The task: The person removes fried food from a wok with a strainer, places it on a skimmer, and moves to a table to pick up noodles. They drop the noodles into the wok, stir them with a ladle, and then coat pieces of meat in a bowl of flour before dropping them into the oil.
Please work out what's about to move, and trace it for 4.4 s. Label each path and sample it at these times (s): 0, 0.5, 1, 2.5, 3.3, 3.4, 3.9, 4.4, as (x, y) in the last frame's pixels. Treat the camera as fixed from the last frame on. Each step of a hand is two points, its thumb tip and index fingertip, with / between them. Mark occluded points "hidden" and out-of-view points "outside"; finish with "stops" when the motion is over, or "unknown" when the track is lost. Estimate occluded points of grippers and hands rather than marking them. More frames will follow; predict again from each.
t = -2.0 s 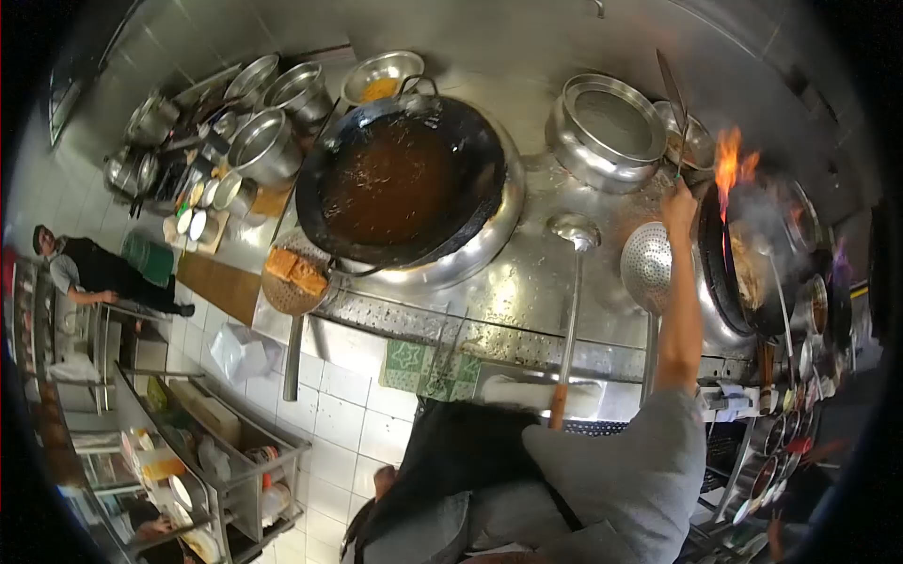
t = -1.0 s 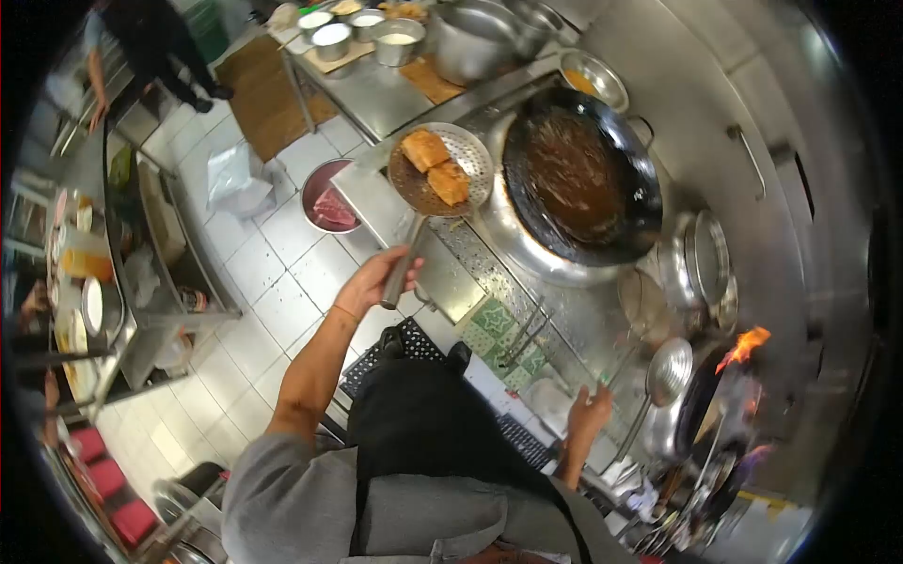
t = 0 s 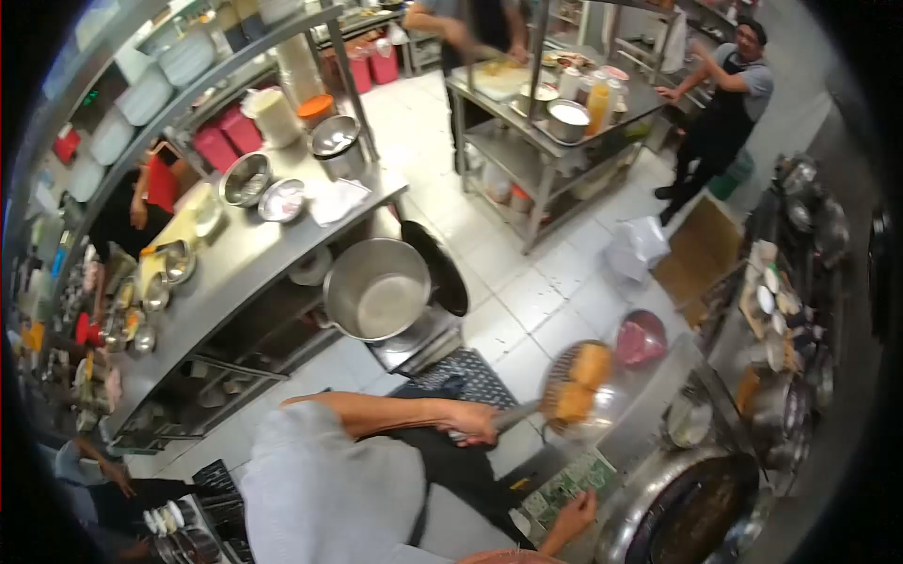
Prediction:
perforated steel strainer: (578, 392) (469, 418) (411, 420) (239, 169) (241, 154) (286, 170) (434, 358) (665, 437)
golden fried food pieces: (581, 384) (471, 412) (399, 414) (269, 160) (248, 182) stops
left hand: (492, 442)/(495, 437) (397, 459)/(394, 456) (354, 467)/(347, 466) (251, 243)/(255, 238) (249, 233)/(257, 223) (265, 275)/(280, 265) (340, 392)/(349, 391) (581, 440)/(583, 439)
right hand: (579, 491)/(584, 486) (531, 470)/(541, 463) (418, 450)/(431, 434) (426, 384)/(432, 375) (398, 404)/(404, 399) (397, 411)/(402, 407) (395, 441)/(402, 438) (473, 483)/(477, 476)

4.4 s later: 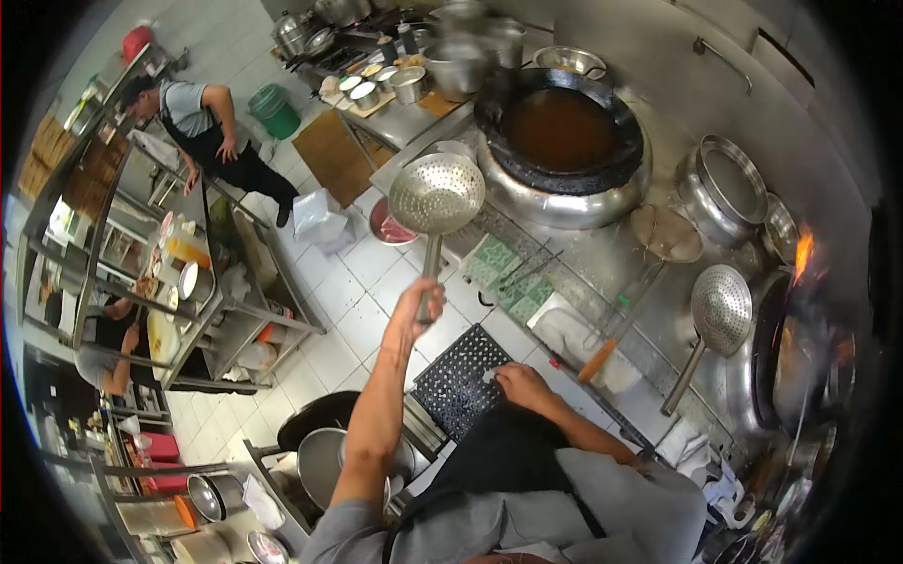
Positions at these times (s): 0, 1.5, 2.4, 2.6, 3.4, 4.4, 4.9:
perforated steel strainer: (436, 196) (437, 156) stops
small steel bowl of flour: (268, 548) (268, 548) (361, 487) (395, 473) (468, 312) (484, 248) (487, 261)
clump of floured raw meat pieces: (269, 550) (269, 550) (363, 490) (392, 476) (471, 306) (469, 204) (467, 219)
left hand: (434, 285)/(436, 282) outside (353, 503)/(352, 498) (381, 482)/(381, 479) (436, 328)/(431, 330) (461, 248)/(459, 249) (494, 208)/(505, 213)
right hand: (500, 380)/(495, 376) (406, 487)/(400, 483) (380, 500)/(359, 501) (413, 471)/(388, 467) (472, 311)/(468, 302) (497, 231)/(492, 220) (485, 232)/(481, 208)

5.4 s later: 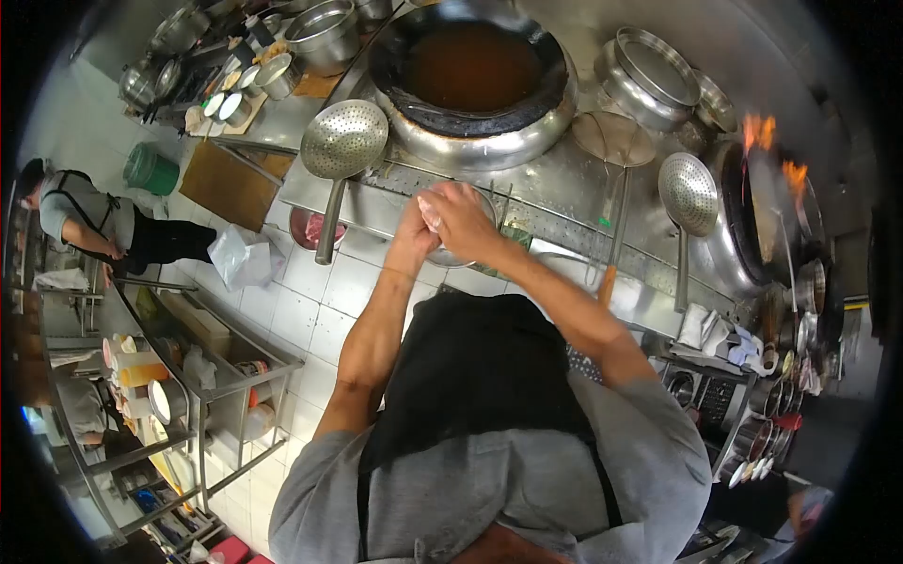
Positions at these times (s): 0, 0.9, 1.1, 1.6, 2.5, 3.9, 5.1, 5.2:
clump of floured raw meat pieces: (430, 213) (416, 187) (434, 187) (447, 197) (497, 171) hidden (428, 191) (409, 197)
left hand: (434, 185)/(446, 184) (412, 166)/(427, 167) (430, 166)/(447, 167) (441, 179)/(456, 179) (434, 163)/(457, 167) (429, 219)/(431, 203) (448, 182)/(459, 168) (438, 185)/(446, 171)
right hand: (437, 208)/(434, 185) (440, 195)/(439, 186) (448, 193)/(455, 156) (451, 204)/(454, 180) (487, 165)/(490, 158) (421, 216)/(429, 204) (686, 375)/(695, 368) (691, 366)/(692, 363)

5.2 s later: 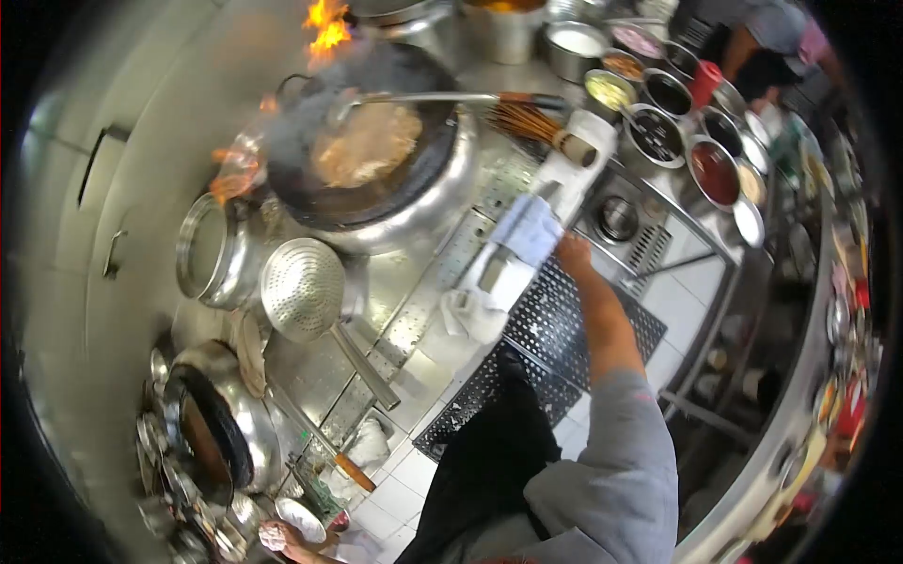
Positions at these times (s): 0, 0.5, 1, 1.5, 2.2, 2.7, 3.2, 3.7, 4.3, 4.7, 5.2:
clump of floured raw meat pieces: (274, 536) (280, 549) (290, 528) (279, 526) (285, 528) (279, 532) (293, 524) (275, 533) (279, 529) (285, 539) (280, 532)
left hand: (264, 530)/(258, 519) (272, 550)/(267, 542) (281, 532)/(275, 524) (269, 517)/(267, 515) (279, 515)/(275, 512) (271, 523)/(265, 516) (287, 513)/(286, 512) (266, 521)/(265, 513) (273, 517)/(271, 516) (273, 523)/(272, 526) (260, 529)/(259, 521)
right hand: (561, 254)/(561, 246) (572, 263)/(568, 251) (517, 359)/(529, 341) (282, 526)/(267, 524) (283, 535)/(268, 530) (272, 534)/(265, 531) (284, 536)/(280, 533) (274, 539)/(264, 537) (272, 539)/(268, 534) (285, 545)/(276, 546) (261, 545)/(249, 542)

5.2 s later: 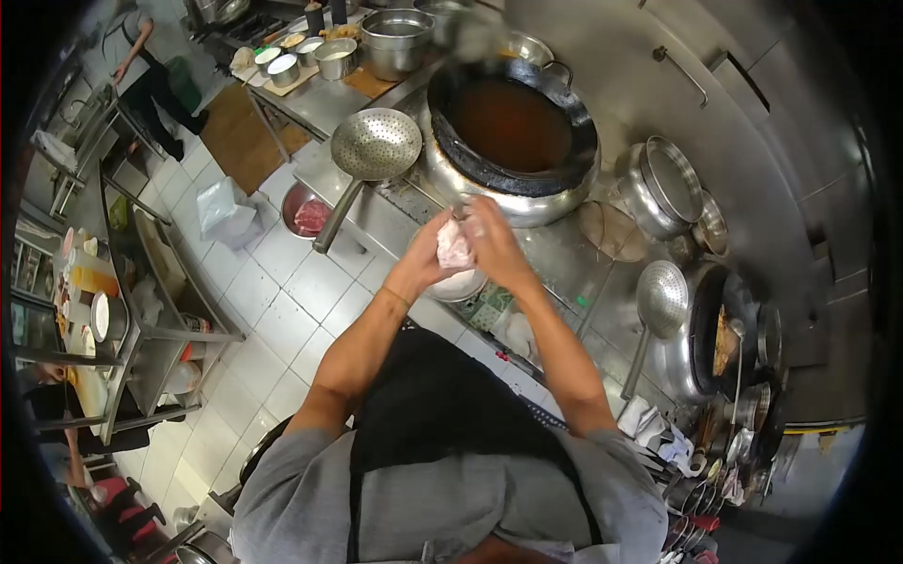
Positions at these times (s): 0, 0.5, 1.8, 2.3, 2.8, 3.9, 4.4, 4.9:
clump of floured raw meat pieces: (453, 245) (463, 255) (444, 260) (428, 257) (427, 246) (467, 247) (464, 240) (452, 224)
left hand: (449, 208)/(474, 216) (466, 232)/(488, 236) (444, 232)/(462, 239) (423, 229)/(444, 233) (422, 215)/(442, 226) (476, 221)/(489, 222) (473, 220)/(474, 225) (456, 204)/(461, 207)
right hand: (466, 230)/(464, 205) (497, 254)/(483, 236) (522, 251)/(527, 238) (516, 257)/(511, 257) (559, 152)/(554, 138) (503, 222)/(496, 218) (502, 222)/(500, 216) (524, 233)/(521, 233)

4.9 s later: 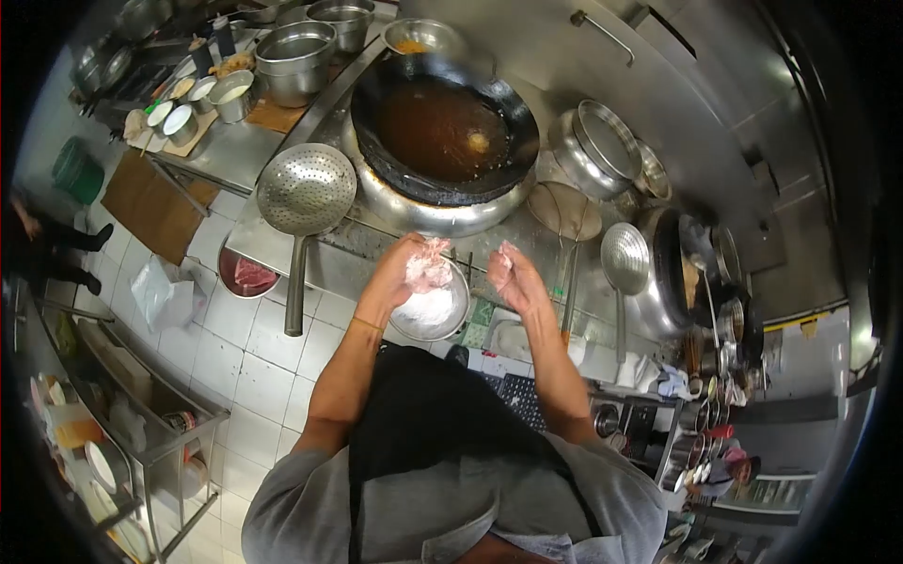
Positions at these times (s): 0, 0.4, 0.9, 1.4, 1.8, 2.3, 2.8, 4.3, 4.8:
clump of floured raw meat pieces: (426, 268) (422, 293) (435, 286) (440, 268) (429, 274) (434, 283) (462, 299) (413, 287) (462, 291)
left hand: (425, 245)/(431, 247) (420, 267)/(422, 267) (446, 283)/(439, 263) (444, 274)/(443, 246) (424, 275)/(442, 246) (447, 274)/(452, 257) (467, 273)/(472, 257) (391, 268)/(410, 263) (464, 270)/(469, 262)
right hand: (497, 252)/(493, 252) (491, 222)/(483, 211) (477, 218)/(470, 213) (474, 252)/(466, 247) (460, 252)/(454, 250) (483, 257)/(480, 257) (506, 232)/(497, 230) (490, 215)/(480, 199) (477, 268)/(472, 257)

